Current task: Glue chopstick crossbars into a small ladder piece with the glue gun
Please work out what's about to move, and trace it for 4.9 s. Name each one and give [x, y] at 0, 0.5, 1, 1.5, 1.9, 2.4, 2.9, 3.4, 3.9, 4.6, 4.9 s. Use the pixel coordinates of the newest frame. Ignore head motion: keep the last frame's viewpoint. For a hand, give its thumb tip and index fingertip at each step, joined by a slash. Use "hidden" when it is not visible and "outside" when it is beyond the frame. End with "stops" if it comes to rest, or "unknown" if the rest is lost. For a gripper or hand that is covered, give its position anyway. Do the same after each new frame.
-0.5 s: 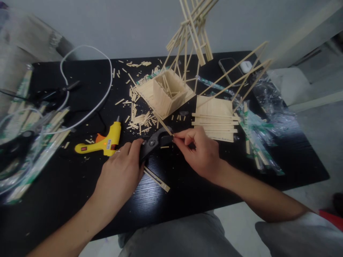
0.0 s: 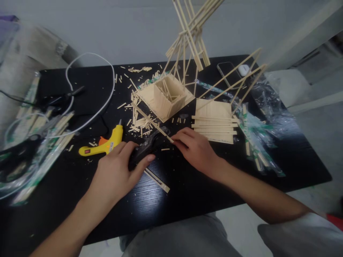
black cutting pliers: [147, 148] [147, 150] [150, 151] [151, 154] [149, 150] [152, 152] [153, 153] [153, 154] [151, 153] [154, 163] [142, 146]
short wooden chopstick piece: [155, 125] [157, 127] [159, 126] [157, 129] [156, 125] [158, 128] [152, 134] [153, 134] [154, 130] [165, 142] [171, 133]
left hand: [151, 155]/[138, 150] [149, 152]/[138, 162] [152, 154]/[142, 158] [152, 159]/[144, 162] [150, 154]/[142, 157] [153, 157]/[144, 159] [154, 161]/[146, 156] [154, 160]/[145, 157] [152, 159]/[141, 160] [159, 166]/[138, 173] [148, 150]/[127, 162]
right hand: [173, 139]/[170, 141] [167, 149]/[169, 152] [173, 146]/[176, 161] [170, 152]/[177, 167] [166, 150]/[170, 154] [168, 147]/[175, 161] [165, 151]/[175, 164] [168, 152]/[175, 165] [161, 158]/[169, 158] [165, 154]/[167, 155] [167, 142]/[170, 144]

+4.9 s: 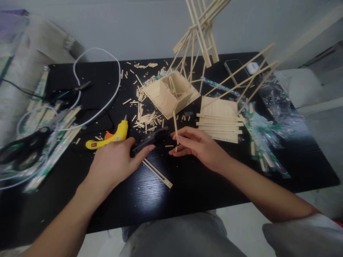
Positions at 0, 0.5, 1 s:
black cutting pliers: [147, 142] [141, 137] [137, 134]
short wooden chopstick piece: [176, 130] [162, 160] [159, 155]
left hand: [152, 146]/[131, 156] [156, 148]/[153, 149] [153, 145]/[150, 149]
right hand: [172, 138]/[174, 140] [161, 175]/[166, 172] [162, 167]/[166, 163]

